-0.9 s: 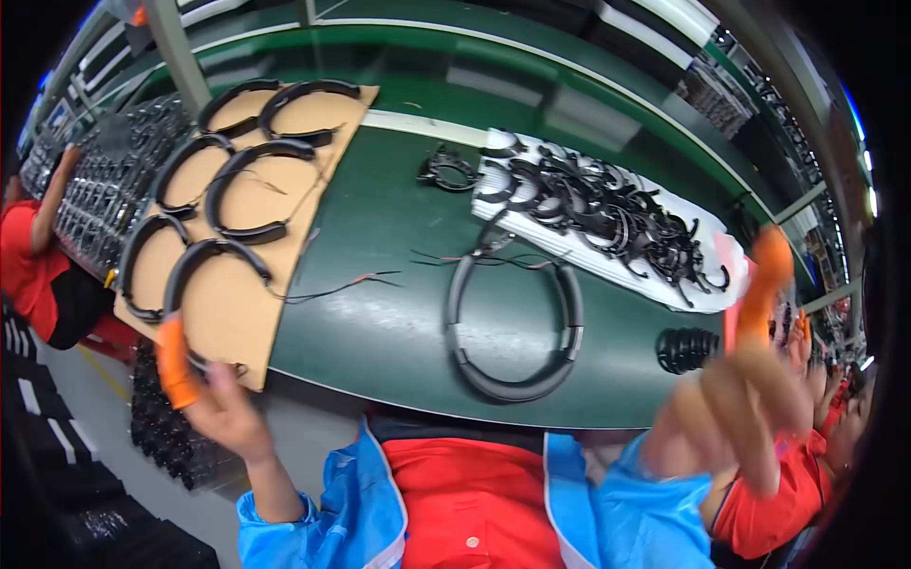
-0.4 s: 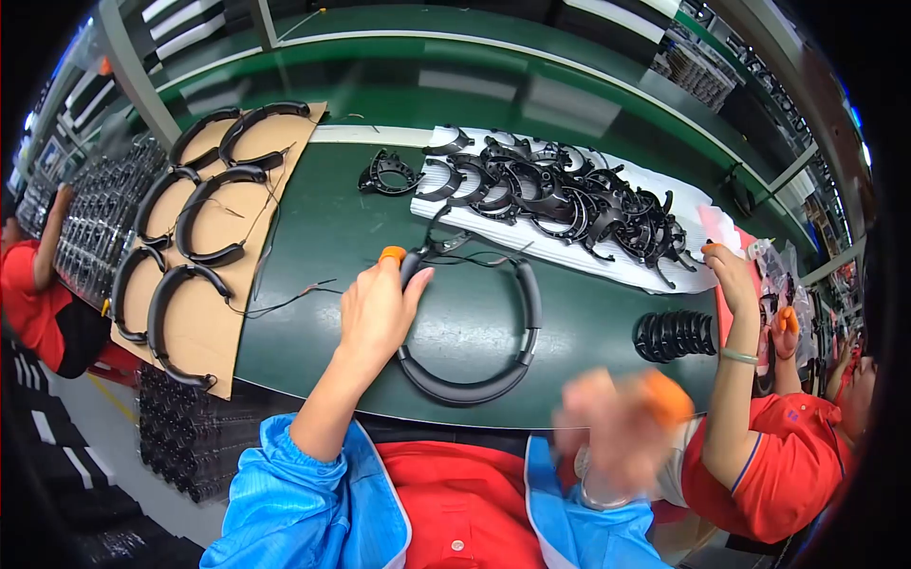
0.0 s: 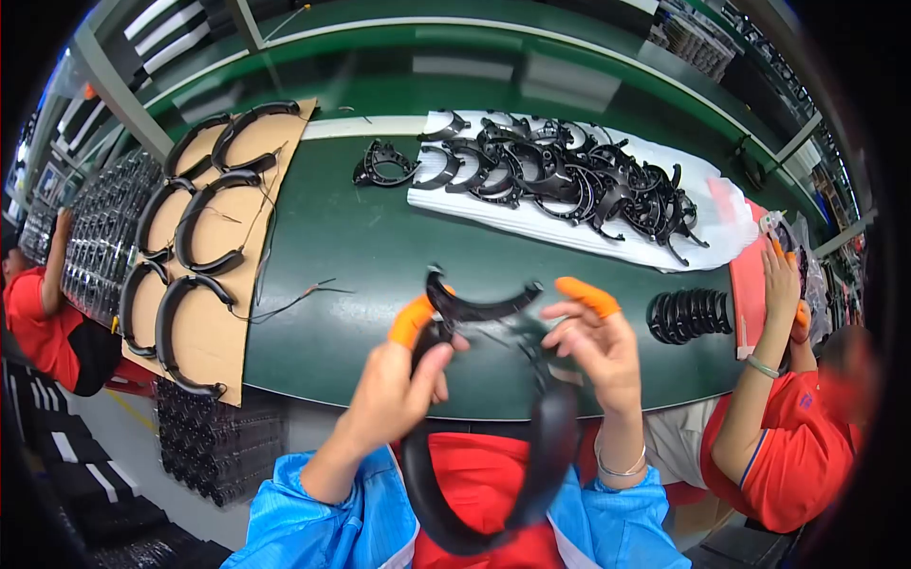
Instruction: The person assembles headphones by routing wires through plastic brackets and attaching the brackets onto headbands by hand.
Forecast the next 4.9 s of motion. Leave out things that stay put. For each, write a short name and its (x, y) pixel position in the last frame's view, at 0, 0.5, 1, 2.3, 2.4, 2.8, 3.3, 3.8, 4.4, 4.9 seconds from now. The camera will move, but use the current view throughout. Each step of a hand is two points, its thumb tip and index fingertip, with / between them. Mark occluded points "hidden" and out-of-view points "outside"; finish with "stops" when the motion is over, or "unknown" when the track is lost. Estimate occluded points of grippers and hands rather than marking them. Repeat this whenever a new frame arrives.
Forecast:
black headphone headband with bracket and wires: (477, 542) outside (493, 562) (496, 551) (496, 548) (493, 550) (487, 553) (487, 550) (493, 554) (497, 545)
left hand: (441, 347)/(436, 300) (496, 417)/(497, 365) (477, 387)/(486, 369) (485, 395)/(484, 367) (486, 393)/(476, 347) (523, 388)/(534, 371) (504, 386)/(507, 373) (496, 404)/(476, 334) (487, 402)/(483, 354) (479, 390)/(484, 354)
right hand: (575, 336)/(572, 284) (526, 406)/(522, 376) (520, 401)/(523, 364) (539, 391)/(542, 369) (537, 391)/(539, 371) (534, 389)/(539, 365) (533, 391)/(536, 362) (537, 384)/(535, 360) (554, 386)/(553, 364) (547, 398)/(552, 373)

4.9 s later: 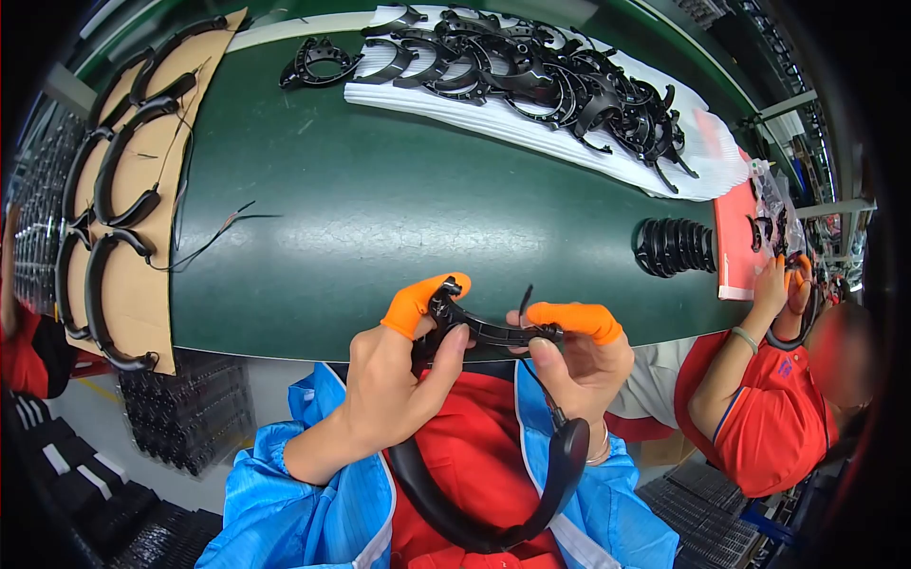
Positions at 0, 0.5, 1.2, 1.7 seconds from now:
black headphone headband with bracket and wires: (487, 539) (485, 568) (490, 564) (489, 561)
left hand: (445, 333)/(449, 285) (462, 359)/(462, 352) (482, 357)/(490, 345) (463, 339)/(472, 301)
right hand: (534, 343)/(540, 311) (552, 307)/(541, 283) (573, 316)/(551, 292) (542, 307)/(520, 284)

